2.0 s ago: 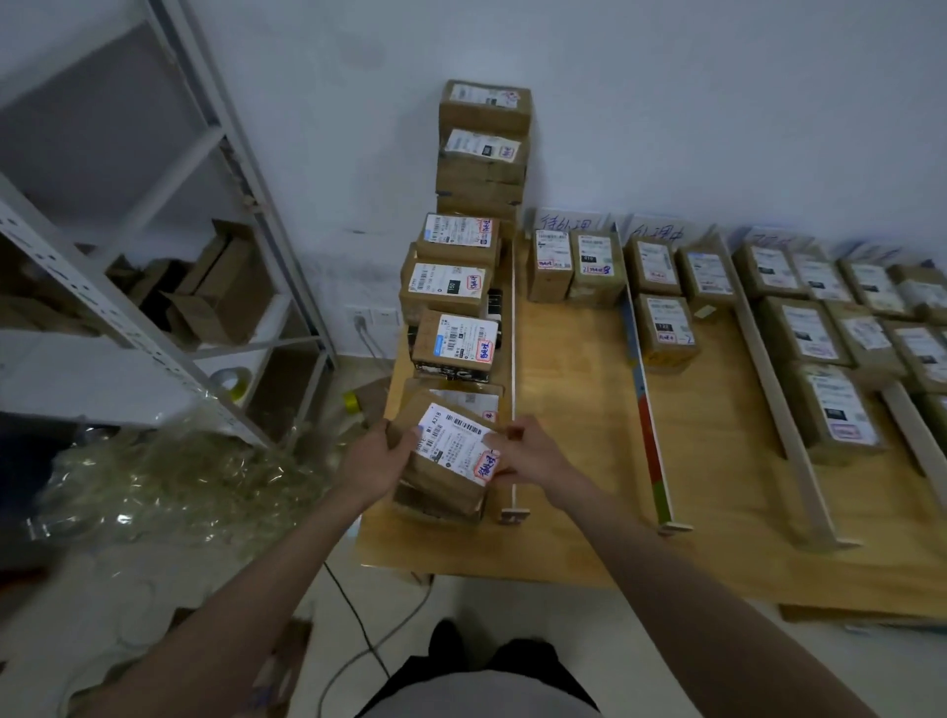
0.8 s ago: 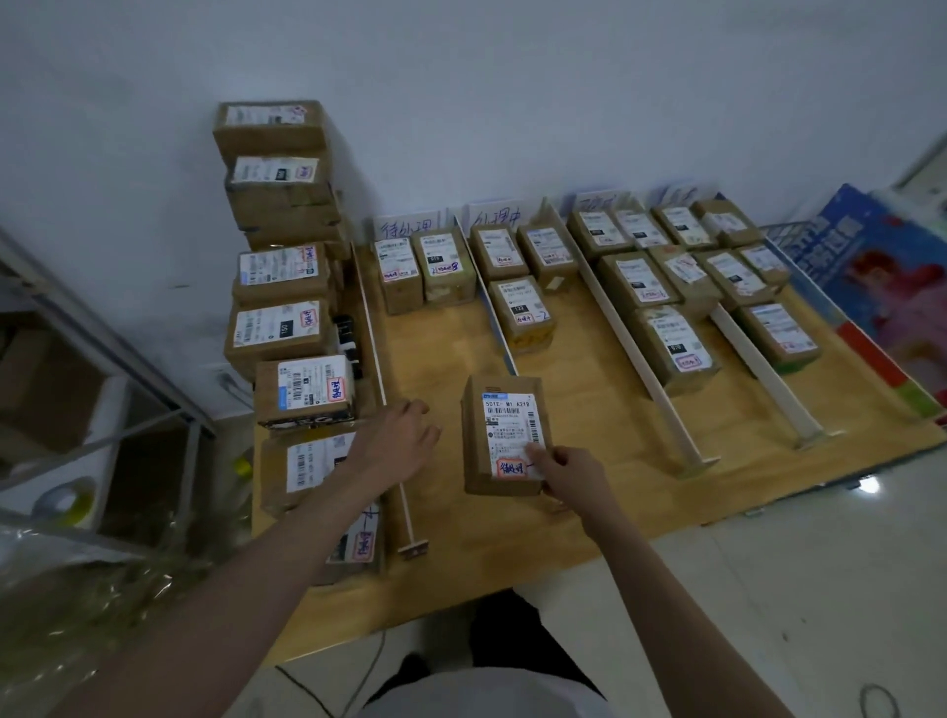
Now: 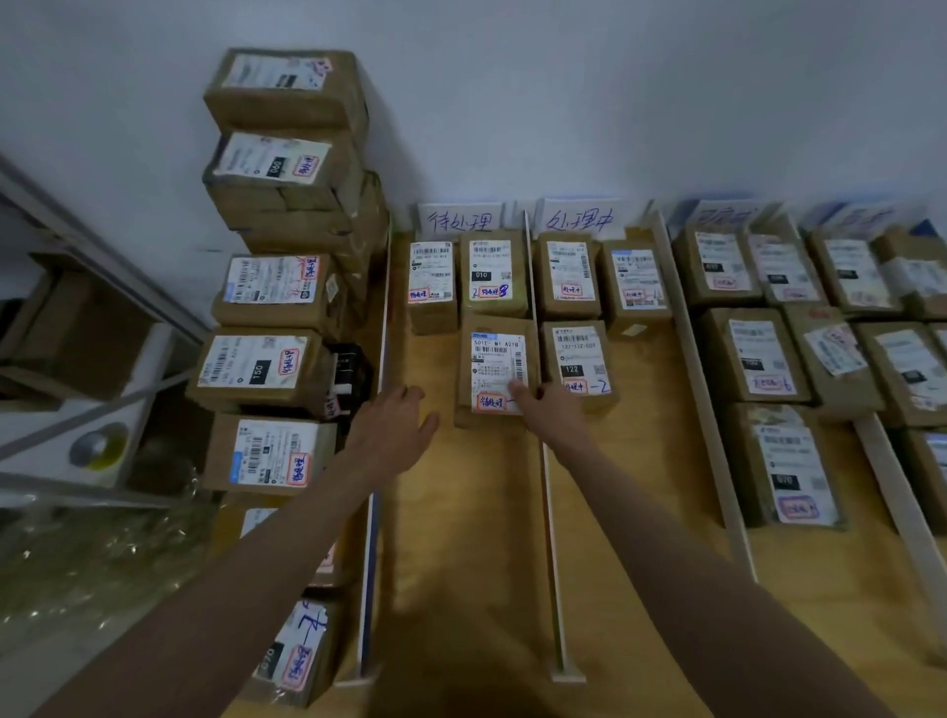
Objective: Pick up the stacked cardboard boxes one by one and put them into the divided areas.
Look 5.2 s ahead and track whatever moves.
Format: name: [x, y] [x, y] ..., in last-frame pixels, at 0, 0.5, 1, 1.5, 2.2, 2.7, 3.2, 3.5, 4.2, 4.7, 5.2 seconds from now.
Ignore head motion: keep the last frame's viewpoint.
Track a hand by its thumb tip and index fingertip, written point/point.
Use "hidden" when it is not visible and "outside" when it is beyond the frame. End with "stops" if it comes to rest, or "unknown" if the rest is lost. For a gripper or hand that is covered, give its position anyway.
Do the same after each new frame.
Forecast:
small brown box with white end: [269, 453] [269, 453] [269, 453] [269, 453] [274, 451] [264, 450] [312, 475] [359, 483] [369, 482] [411, 402] [432, 365]
left hand: [437, 408]/[421, 393] [435, 406]/[419, 394] [433, 400]/[415, 387] [363, 383]/[351, 373] [229, 451]/[217, 435] [228, 453]/[213, 432] [275, 454]/[269, 403] [324, 489]/[329, 475] [348, 485]/[349, 496] [399, 399]/[393, 414] [426, 362]/[418, 377]
right hand: [511, 378]/[518, 404] [498, 363]/[518, 386] [518, 371]/[538, 354] [478, 391]/[496, 356] [296, 458]/[315, 426] [292, 439]/[307, 408] [328, 505]/[350, 502] [360, 523]/[373, 527] [430, 506]/[458, 486] [497, 409]/[512, 395] [530, 391]/[538, 380]

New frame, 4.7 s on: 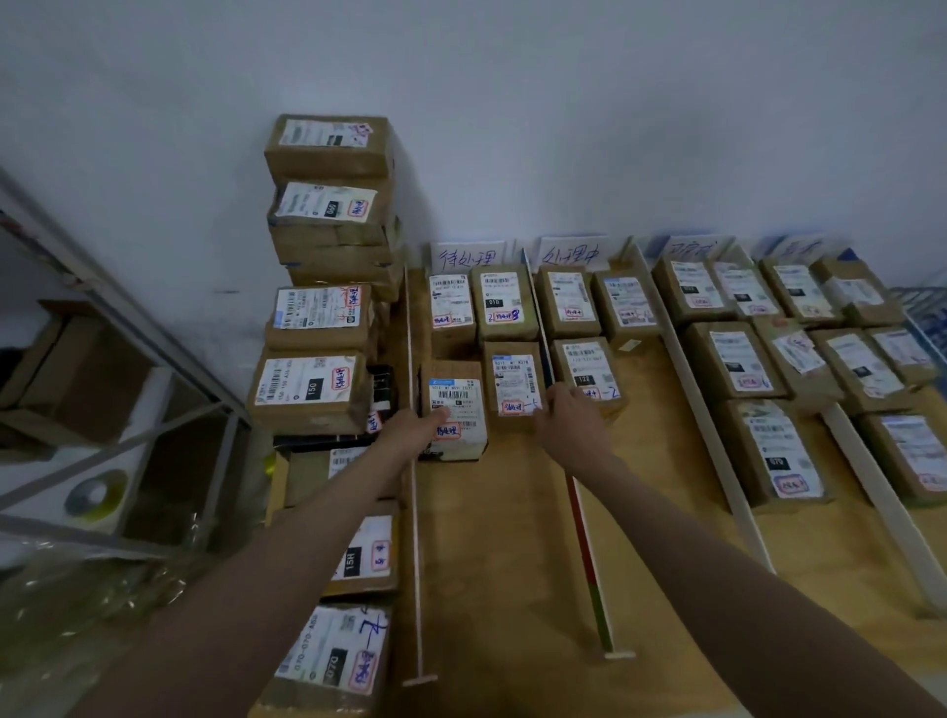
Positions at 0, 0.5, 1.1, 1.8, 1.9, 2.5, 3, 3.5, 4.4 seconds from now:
small brown box with white end: [453, 410] [461, 381] stops
cardboard box with yellow tape: [363, 549] [363, 549] [363, 549] [363, 549] [363, 549] [332, 549] [328, 543] [335, 547] [669, 605]
left hand: [447, 406]/[437, 423] [458, 377]/[449, 392] [456, 440]/[438, 401] [430, 443]/[414, 409] [407, 470]/[394, 439] [289, 576]/[264, 551] [292, 570]/[263, 539] [289, 546]/[263, 485] [555, 567]/[549, 527]
right hand: [537, 408]/[547, 397] [556, 395]/[561, 387] [544, 402]/[548, 385] [509, 410]/[517, 378] [490, 428]/[498, 396] [385, 580]/[385, 535] [393, 549]/[396, 515] [392, 536]/[417, 511] [706, 643]/[699, 657]

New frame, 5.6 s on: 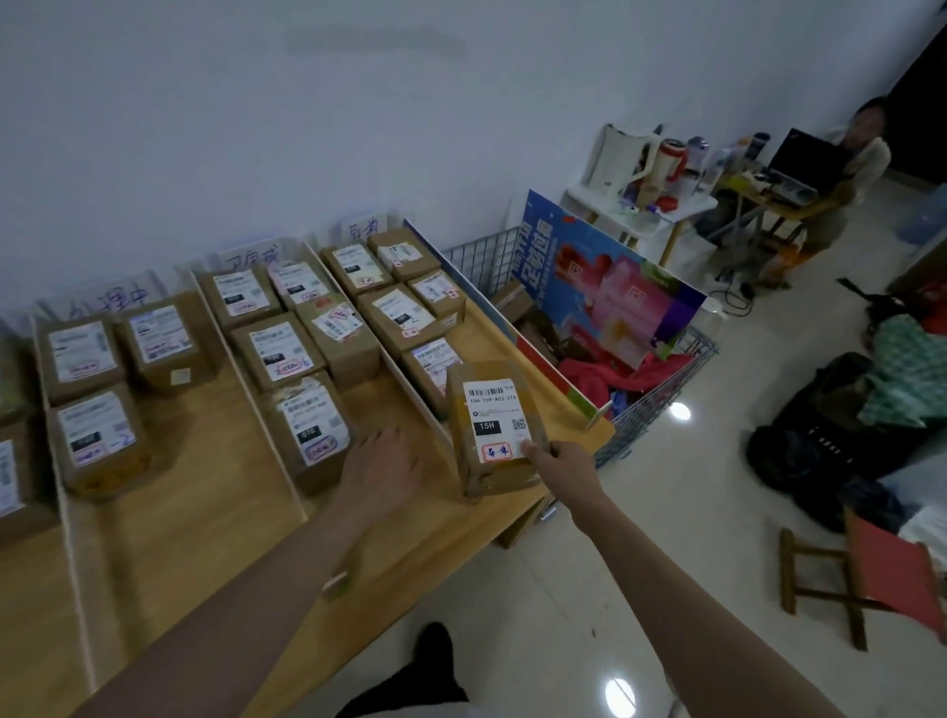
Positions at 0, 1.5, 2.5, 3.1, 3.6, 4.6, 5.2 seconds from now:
cardboard box with yellow tape: [494, 425] [490, 345] [489, 337] stops
left hand: [422, 452]/[411, 449] [474, 369]/[452, 366] [256, 481]/[212, 489] outside outside outside outside
right hand: [526, 441]/[526, 460] [516, 349]/[520, 355] [344, 367]/[328, 348] [42, 616]/[4, 571] outside outside outside

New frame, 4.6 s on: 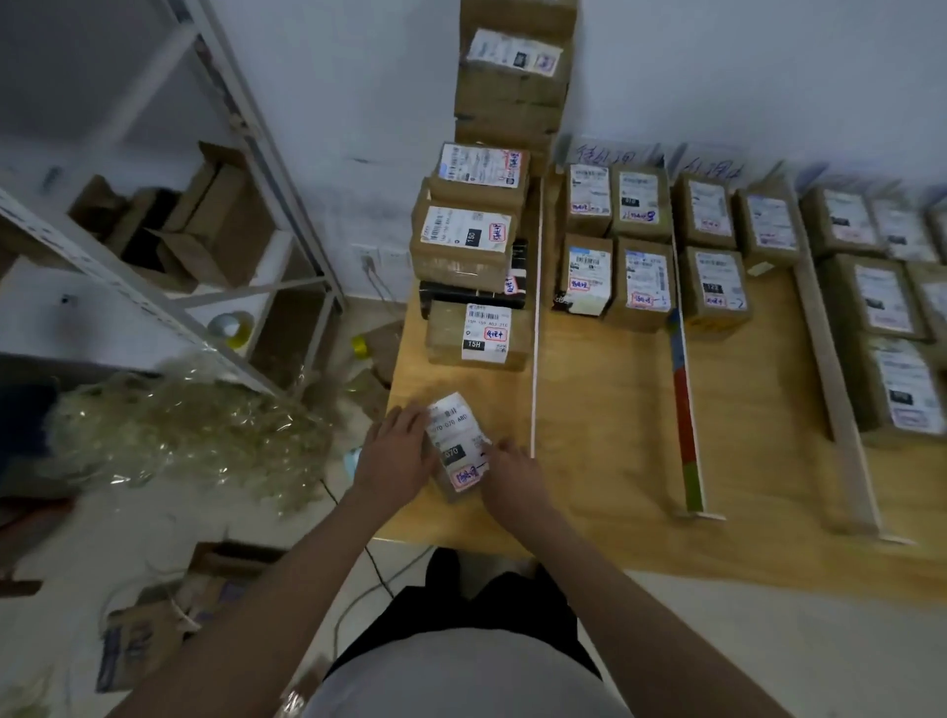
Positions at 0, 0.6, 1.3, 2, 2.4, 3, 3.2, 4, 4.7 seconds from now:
taped cardboard box marked with blue 7: [456, 444] [445, 449] [513, 369] [600, 342] [586, 339] stops
left hand: [435, 442]/[425, 409] [437, 461]/[414, 450] [507, 373]/[491, 369] [601, 347]/[577, 349] [585, 346]/[553, 342] [591, 320]/[560, 307] [577, 280]/[548, 263] [430, 226]/[406, 222] [437, 223]/[416, 220]
right hand: [491, 472]/[485, 448] [477, 483]/[473, 462] [594, 380]/[608, 350] [703, 341]/[715, 311] [704, 349]/[711, 323] [695, 321]/[697, 296] [660, 289]/[663, 265] [510, 249]/[517, 231] [501, 238]/[511, 244]

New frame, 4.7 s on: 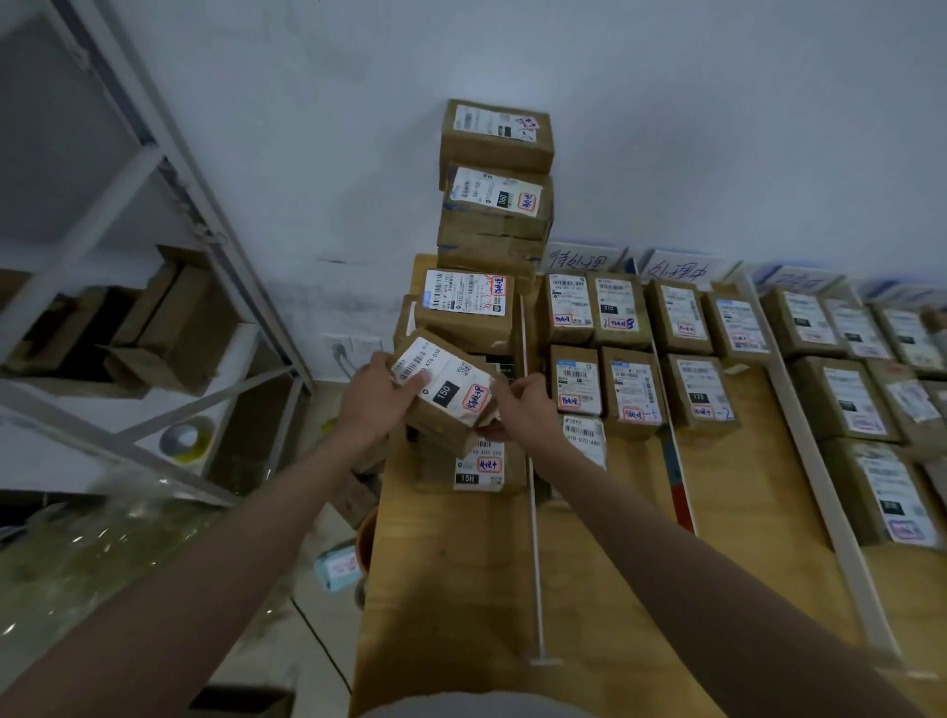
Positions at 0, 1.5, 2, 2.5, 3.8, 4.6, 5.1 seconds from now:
brown cardboard box with black-patch label: [445, 388] [719, 530] [867, 632] [857, 606] [644, 471] stops
left hand: [428, 368]/[403, 359] [646, 505]/[614, 475] [809, 614]/[760, 571] [787, 582]/[741, 551] [620, 490]/[595, 487] [657, 501]/[620, 468] [554, 505]/[520, 476]
right hand: [497, 384]/[506, 385] [766, 558]/[742, 574] [931, 665]/[897, 675] [914, 631]/[885, 646] [664, 484]/[676, 487] [784, 500]/[781, 474] [666, 494]/[667, 453]

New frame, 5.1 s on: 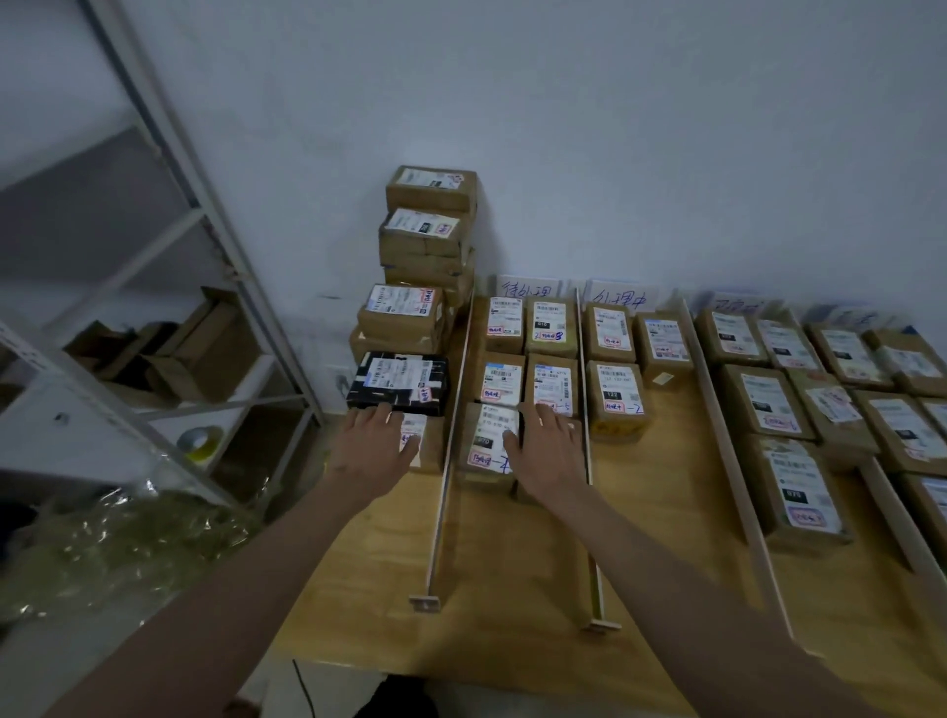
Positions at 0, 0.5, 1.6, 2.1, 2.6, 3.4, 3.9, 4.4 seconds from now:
brown cardboard box with red-scribbled label: [401, 309] [401, 309] [397, 327] [400, 367] [412, 399] [479, 388] [515, 471] [491, 531]
left hand: [414, 433]/[399, 418] [365, 347]/[354, 340] [354, 347]/[359, 357] [368, 361]/[365, 362] [386, 351]/[398, 352] [438, 368]/[446, 369] [439, 467]/[429, 461] [408, 526]/[400, 500]
right hand: [508, 430]/[521, 404] [430, 349]/[446, 340] [429, 316]/[437, 309] [435, 341]/[437, 335] [426, 363]/[428, 372] [491, 392]/[486, 406] [532, 480]/[530, 492] [508, 542]/[506, 562]

